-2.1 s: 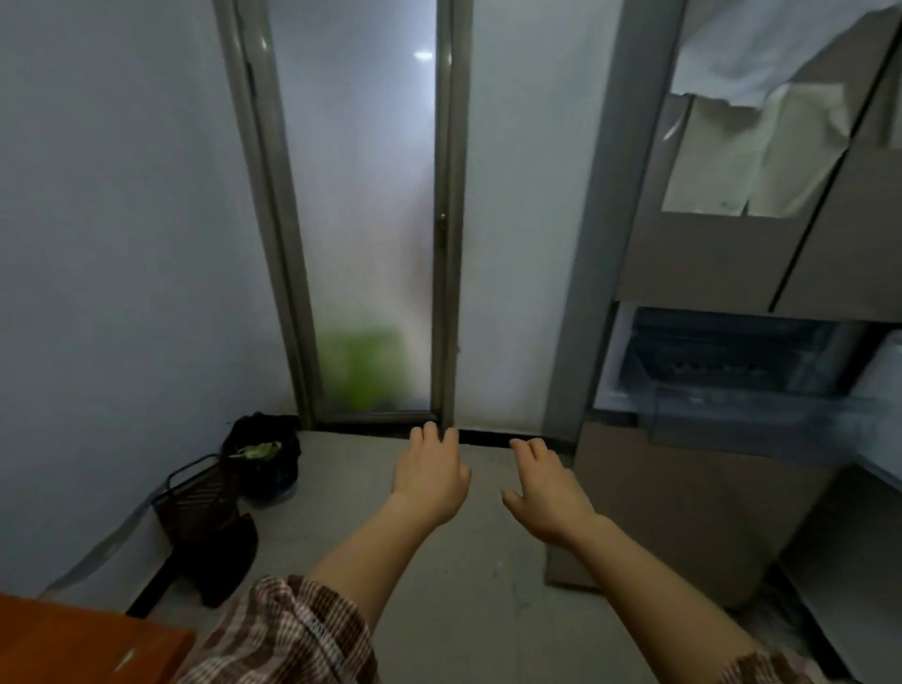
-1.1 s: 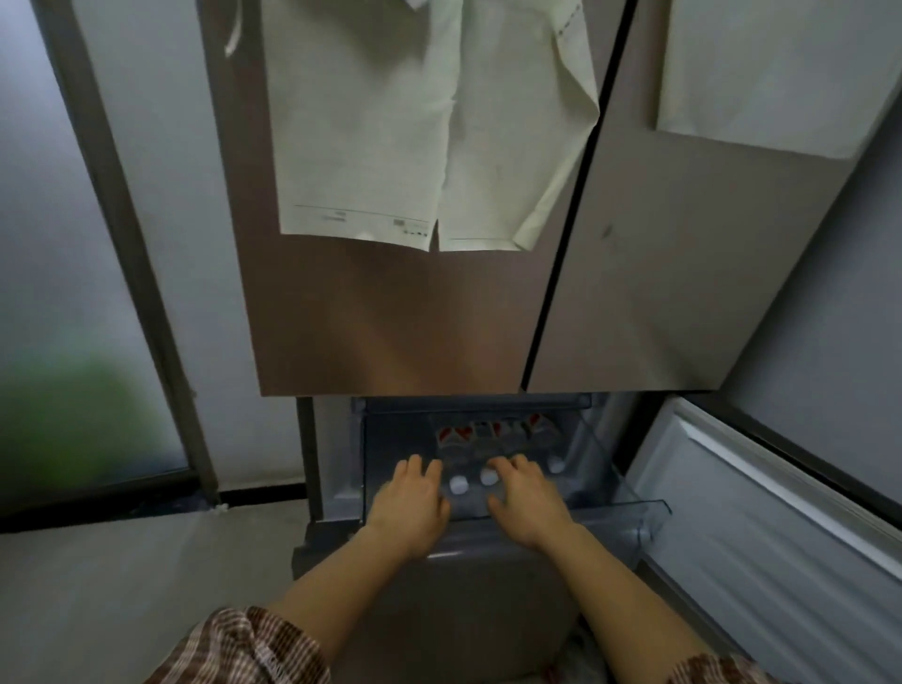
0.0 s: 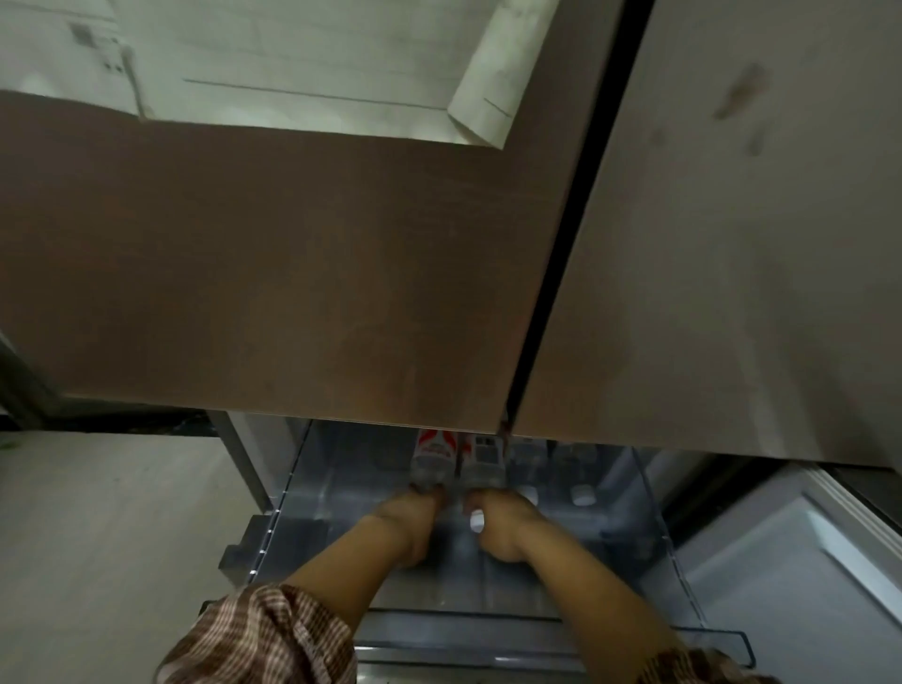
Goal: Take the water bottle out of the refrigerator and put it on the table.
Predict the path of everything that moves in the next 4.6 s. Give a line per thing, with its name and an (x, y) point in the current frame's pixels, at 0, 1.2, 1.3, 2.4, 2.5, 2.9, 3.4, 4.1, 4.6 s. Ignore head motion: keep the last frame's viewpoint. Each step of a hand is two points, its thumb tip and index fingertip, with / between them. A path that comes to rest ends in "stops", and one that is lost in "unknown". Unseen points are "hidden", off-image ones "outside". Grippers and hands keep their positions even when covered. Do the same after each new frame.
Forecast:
clear water bottle with red label: (482, 465) outside hidden hidden hidden hidden hidden hidden hidden
left hand: (422, 537)/(439, 493) outside unknown
right hand: (478, 526)/(465, 507) outside unknown

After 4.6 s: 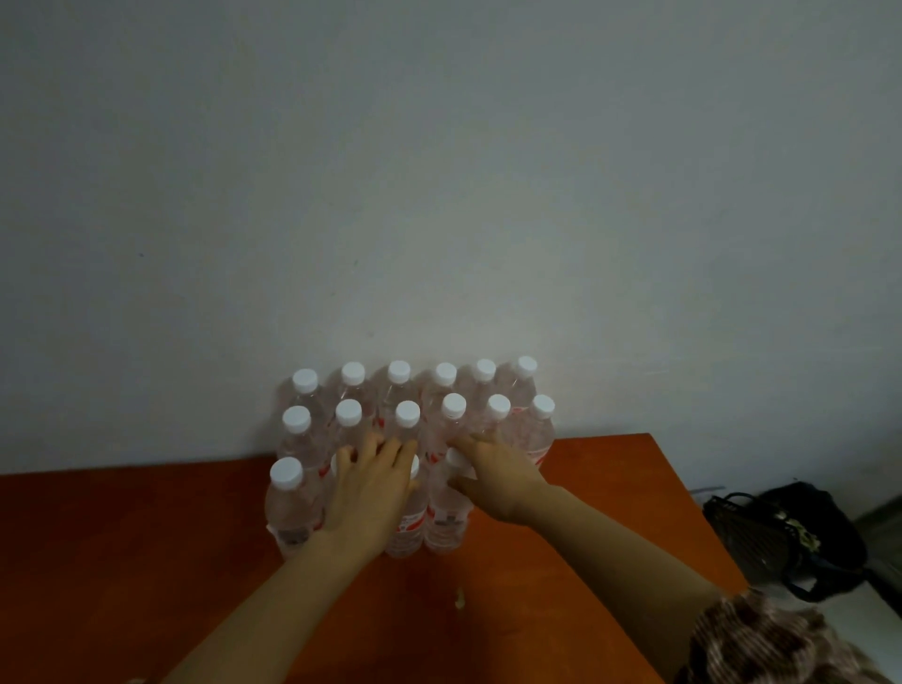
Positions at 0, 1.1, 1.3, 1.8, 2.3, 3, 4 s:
clear water bottle with red label: (409, 516) (390, 504) stops
left hand: (403, 506)/(403, 461) outside unknown
right hand: (446, 476)/(446, 439) outside unknown

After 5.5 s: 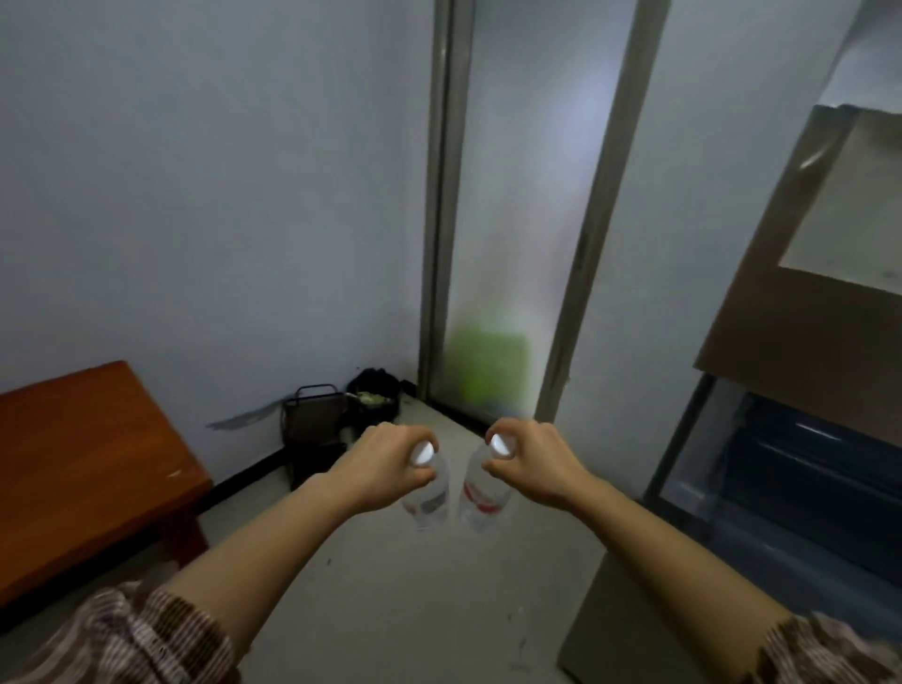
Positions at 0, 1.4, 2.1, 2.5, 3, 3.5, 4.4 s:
clear water bottle with red label: (426, 488) outside outside outside outside stops
clear water bottle with red label: (486, 485) outside outside outside outside outside outside
left hand: (439, 464)/(439, 443) outside outside outside outside outside outside
right hand: (483, 459)/(483, 440) outside outside outside outside outside outside

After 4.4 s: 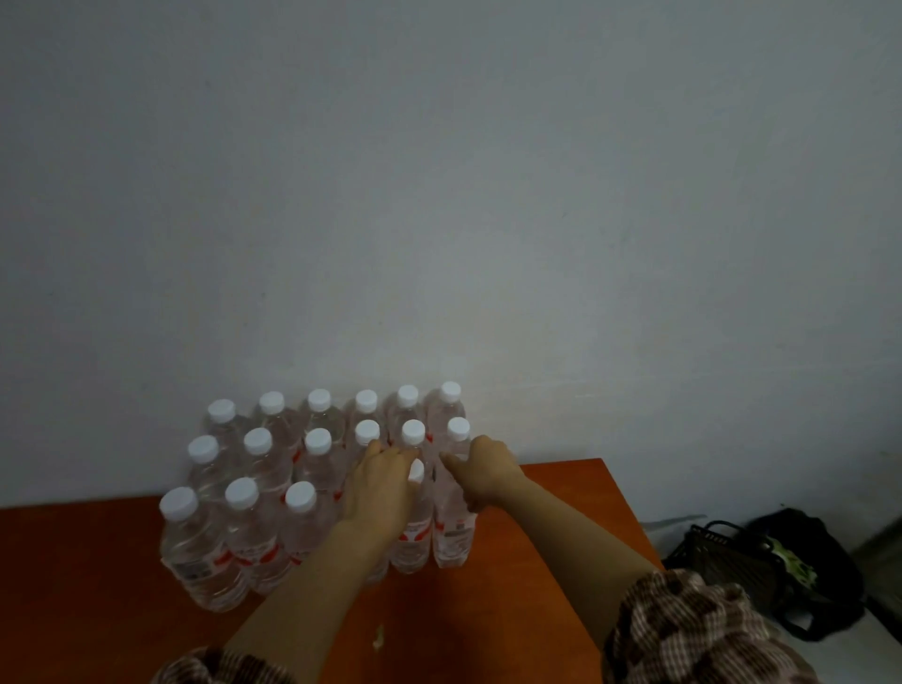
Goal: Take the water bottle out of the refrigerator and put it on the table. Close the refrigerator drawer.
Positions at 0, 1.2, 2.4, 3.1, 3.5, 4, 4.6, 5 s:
clear water bottle with red label: (413, 522) (507, 592) hidden hidden hidden hidden hidden hidden
left hand: (409, 463)/(420, 467) (883, 664)/(859, 607) unknown
right hand: (448, 452)/(462, 476) outside unknown

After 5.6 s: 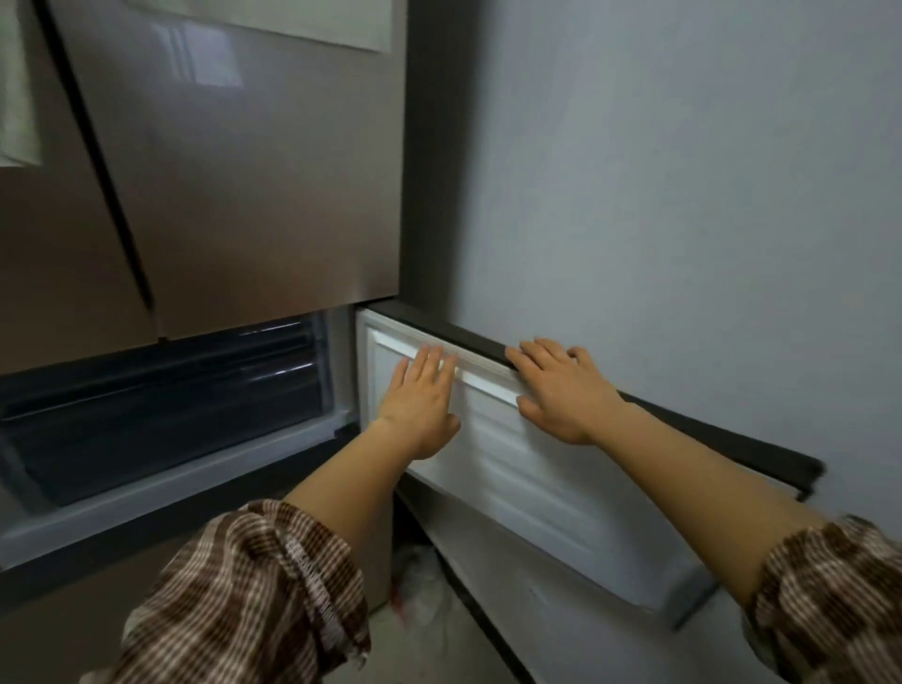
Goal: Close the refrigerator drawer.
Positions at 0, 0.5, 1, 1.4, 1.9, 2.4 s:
refrigerator compartment door with white lining: (564, 465) (569, 482) (430, 593) (249, 622) (134, 479) (135, 439)
left hand: (455, 409)/(450, 344) (567, 413)/(556, 371) (428, 513)/(401, 446) (161, 547)/(164, 517) (39, 481)/outside outside
right hand: (516, 392)/(507, 341) (630, 458)/(615, 398) (454, 525)/(438, 491) (236, 511)/(218, 434) (108, 435)/(88, 368) (159, 398)/(160, 386)

